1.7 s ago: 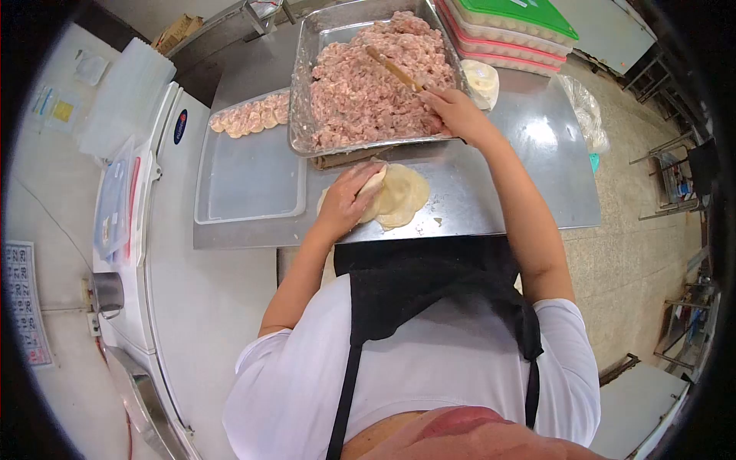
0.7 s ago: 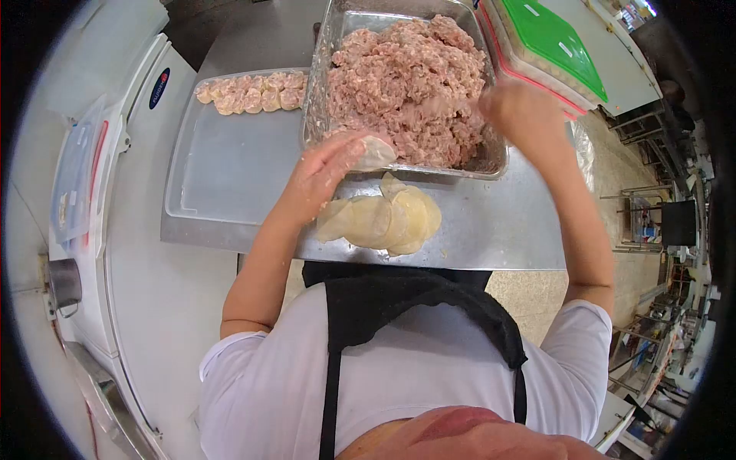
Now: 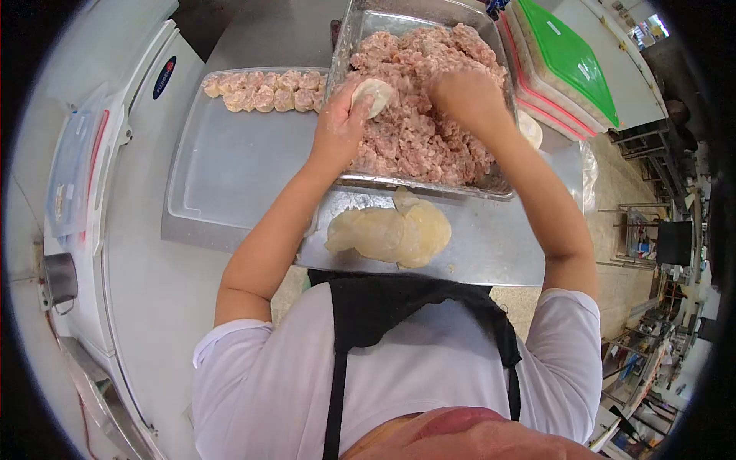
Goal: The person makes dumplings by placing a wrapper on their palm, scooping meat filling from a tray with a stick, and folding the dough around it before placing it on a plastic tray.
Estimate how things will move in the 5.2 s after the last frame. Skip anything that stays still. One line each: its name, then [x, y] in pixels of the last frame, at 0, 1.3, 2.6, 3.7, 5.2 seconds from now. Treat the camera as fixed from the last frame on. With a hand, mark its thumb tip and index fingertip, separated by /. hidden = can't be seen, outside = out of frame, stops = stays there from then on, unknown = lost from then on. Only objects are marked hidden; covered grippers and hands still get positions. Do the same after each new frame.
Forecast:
wooden filling stick: hidden hidden [544, 245] [573, 336] [446, 111]
round dumpling wrapper: [373, 97] hidden [361, 116] [366, 123] [358, 102]
left hand: [366, 94]/[366, 80] [326, 97]/[330, 80] [371, 108]/[372, 101] [378, 118]/[379, 109] [355, 94]/[356, 82]
right hand: [437, 86]/[454, 88] [478, 192]/[493, 190] [558, 275]/[561, 278] [575, 361]/[580, 367] [463, 125]/[476, 125]

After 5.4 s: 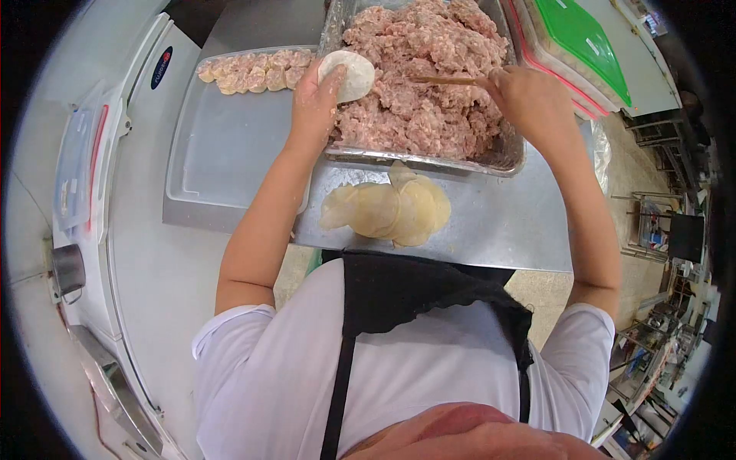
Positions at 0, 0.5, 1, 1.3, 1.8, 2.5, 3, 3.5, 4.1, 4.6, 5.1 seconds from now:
wooden filling stick: [449, 80] [428, 130] [456, 89] [449, 81] [464, 112] [444, 124] [479, 107] [458, 108] [446, 121] [398, 111] [464, 62]
round dumpling wrapper: [346, 76] [329, 69] [354, 67] [409, 55] [393, 77] [395, 101] [378, 94] [399, 89] [399, 107] [365, 97] [220, 105]
left hand: [342, 65]/[345, 56] [323, 60]/[330, 49] [330, 46]/[346, 37] [341, 21]/[396, 12] [367, 24]/[404, 35] [418, 129]/[431, 95] [414, 123]/[407, 70] [433, 105]/[421, 80] [421, 130]/[414, 88] [392, 122]/[388, 87] [232, 112]/[219, 99]
right hand: [484, 85]/[504, 92] [452, 132]/[464, 135] [473, 111]/[467, 115] [471, 96]/[468, 90] [498, 137]/[499, 126] [492, 141]/[481, 125] [510, 122]/[509, 119] [503, 137]/[501, 126] [495, 149]/[485, 131] [466, 129]/[461, 109] [483, 98]/[474, 96]

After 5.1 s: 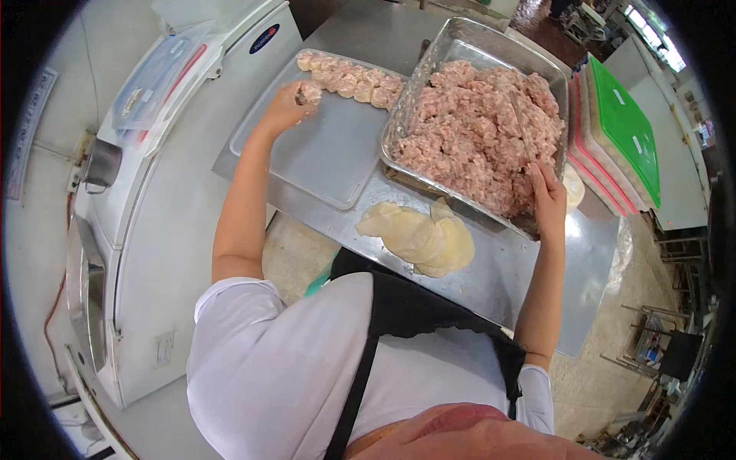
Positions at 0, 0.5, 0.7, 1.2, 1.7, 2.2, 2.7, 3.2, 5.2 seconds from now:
wooden filling stick: [523, 130] [522, 134] [519, 132] [514, 132] [509, 164] [493, 181] [497, 203] [513, 187] [504, 160]
round dumpling wrapper: [308, 93] [308, 74] [306, 72] [292, 68] [299, 73] [306, 79] stops
round dumpling wrapper: hidden hidden hidden hidden hidden [418, 237] [422, 238] [422, 241] [445, 122]
left hand: [319, 103]/[311, 87] [313, 80]/[301, 48] [315, 79]/[304, 47] [302, 67]/[298, 53] [342, 77]/[346, 57] [440, 215]/[437, 205] [430, 238]/[438, 222] [434, 239]/[437, 230] [414, 84]/[454, 89]
right hand: [530, 165]/[523, 162] [530, 168]/[527, 164] [528, 168]/[526, 164] [518, 166]/[518, 159] [533, 174]/[540, 174] [515, 188]/[531, 195] [513, 205]/[531, 217] [519, 194]/[530, 209] [523, 180]/[530, 170]

